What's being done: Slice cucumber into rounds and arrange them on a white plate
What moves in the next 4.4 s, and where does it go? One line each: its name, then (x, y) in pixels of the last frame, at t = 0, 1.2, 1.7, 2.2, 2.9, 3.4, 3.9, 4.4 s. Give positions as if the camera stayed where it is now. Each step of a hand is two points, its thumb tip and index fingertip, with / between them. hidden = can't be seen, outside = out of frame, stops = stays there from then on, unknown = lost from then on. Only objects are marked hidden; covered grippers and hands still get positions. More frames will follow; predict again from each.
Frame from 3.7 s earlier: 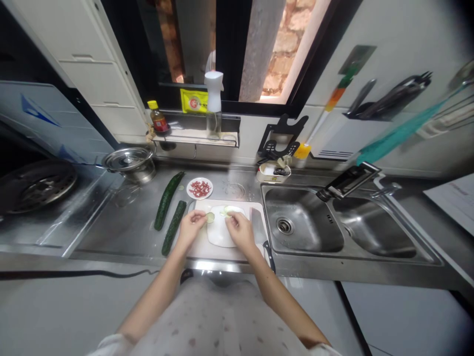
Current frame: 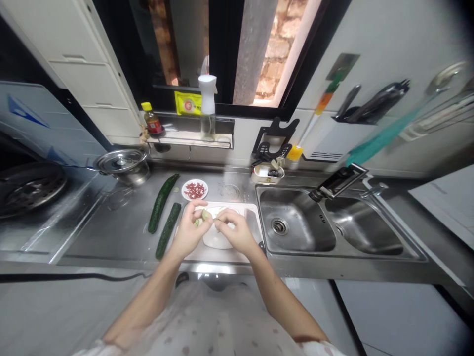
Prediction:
thin cucumber slice: (210, 217) (224, 218) (232, 222) (234, 225) stops
left hand: (212, 219)/(206, 204) (220, 222)/(219, 217) (225, 227)/(226, 224) (228, 225)/(229, 224) (229, 228)/(233, 228) (229, 229)/(234, 228) (229, 230)/(233, 229) (227, 228)/(232, 225)
right hand: (216, 221)/(220, 228) (231, 219)/(230, 219) (237, 221)/(236, 223) unknown

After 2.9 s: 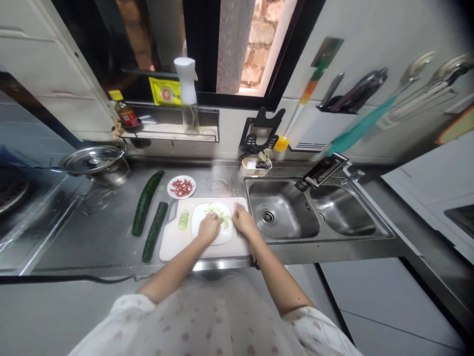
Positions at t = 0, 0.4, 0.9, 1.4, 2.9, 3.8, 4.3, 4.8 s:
left hand: (219, 224)/(223, 223) (219, 224)/(224, 223) (219, 225)/(224, 223) (217, 224)/(222, 220) (217, 225)/(224, 221) (179, 225)/(176, 223) (180, 226)/(178, 224) (186, 218)/(186, 216)

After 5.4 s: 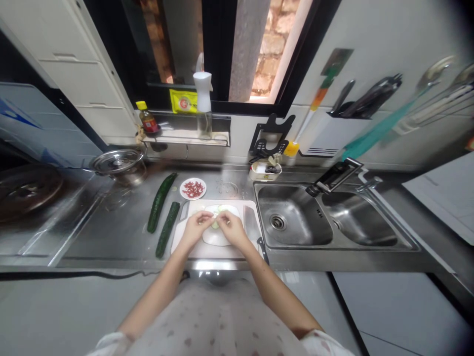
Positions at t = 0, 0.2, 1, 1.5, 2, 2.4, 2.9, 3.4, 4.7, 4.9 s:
thin cucumber slice: (215, 223) (216, 222) (217, 217) (215, 216) (216, 214) (219, 216) (221, 219) (221, 227) (219, 236) (220, 237)
left hand: (214, 219)/(212, 216) (210, 214)/(210, 215) (218, 219)/(214, 209) (217, 219)/(212, 205) (218, 216)/(214, 203) (219, 218)/(215, 203) (221, 222)/(218, 211) (217, 230)/(219, 221) (216, 231)/(219, 229) (217, 232)/(220, 230)
right hand: (218, 218)/(217, 221) (221, 217)/(219, 219) (221, 218)/(219, 220) (220, 219)/(217, 221) (221, 217)/(220, 221) (224, 218)/(223, 222) (225, 224)/(223, 228) (225, 232)/(223, 235) (223, 239)/(221, 239) (222, 240)/(221, 241)

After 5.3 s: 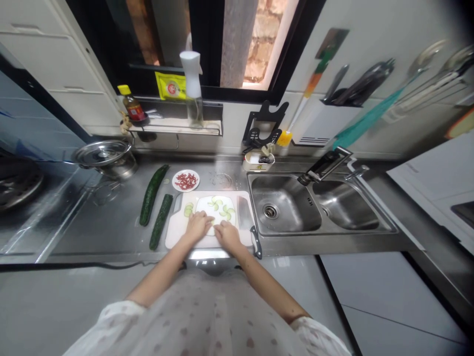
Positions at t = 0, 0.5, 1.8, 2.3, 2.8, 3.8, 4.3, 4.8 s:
thin cucumber slice: (187, 213) (187, 213) (187, 213) (188, 211) (198, 202) (207, 207) stops
left hand: (211, 223)/(213, 219) (212, 223)/(214, 220) (188, 214)/(183, 213) (186, 214)/(186, 211) (198, 203)/(195, 201) (203, 204)/(203, 203) (206, 203)/(208, 200) (208, 206)/(206, 197)
right hand: (216, 230)/(215, 230) (216, 230)/(216, 230) (220, 223)/(216, 222) (222, 222)/(217, 221) (219, 212)/(214, 210) (214, 203)/(212, 206) (212, 206)/(212, 209) (211, 208)/(210, 210)

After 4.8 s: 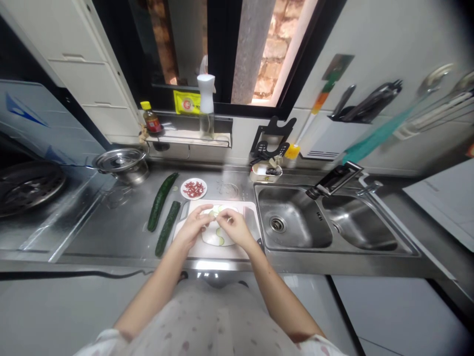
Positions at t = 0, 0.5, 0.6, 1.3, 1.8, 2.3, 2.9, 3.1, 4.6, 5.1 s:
thin cucumber slice: (214, 216) (213, 212) (213, 212) (216, 213) (219, 230) (218, 235) stops
left hand: (216, 216)/(213, 206) (217, 215)/(211, 201) (217, 215)/(211, 201) (216, 216)/(213, 208) (215, 232)/(216, 227) (214, 235)/(216, 232) (214, 237)/(214, 234) (214, 238)/(214, 235) (213, 241)/(219, 239) (212, 242)/(218, 241)
right hand: (218, 217)/(217, 219) (219, 217)/(218, 219) (219, 217)/(218, 219) (221, 215)/(219, 217) (224, 228)/(220, 230) (223, 231)/(221, 234) (222, 233)/(222, 233) (224, 231)/(223, 231) (228, 234)/(227, 236) (227, 234)/(226, 237)

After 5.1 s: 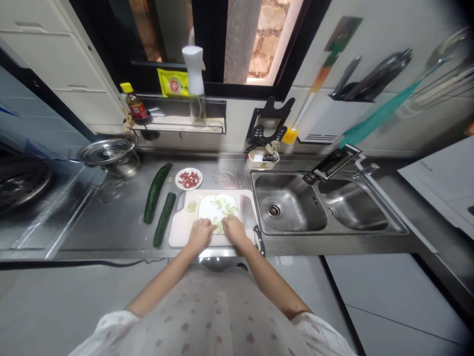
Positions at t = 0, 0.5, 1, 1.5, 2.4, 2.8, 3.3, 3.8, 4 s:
thin cucumber slice: (191, 208) (191, 208) (191, 208) (191, 208) (193, 206) (199, 202) (209, 201) (209, 203) (217, 203)
left hand: (210, 231)/(216, 229) (211, 230)/(215, 230) (200, 217)/(203, 212) (190, 209)/(186, 205) (192, 205)/(190, 204) (197, 201)/(195, 199) (207, 204)/(205, 203) (207, 204)/(204, 199) (201, 203)/(204, 210)
right hand: (224, 222)/(223, 225) (224, 223)/(223, 225) (227, 219)/(224, 220) (229, 220)/(226, 221) (229, 219)/(225, 219) (224, 210)/(221, 211) (210, 201)/(208, 199) (211, 201)/(209, 204) (211, 200)/(211, 203)

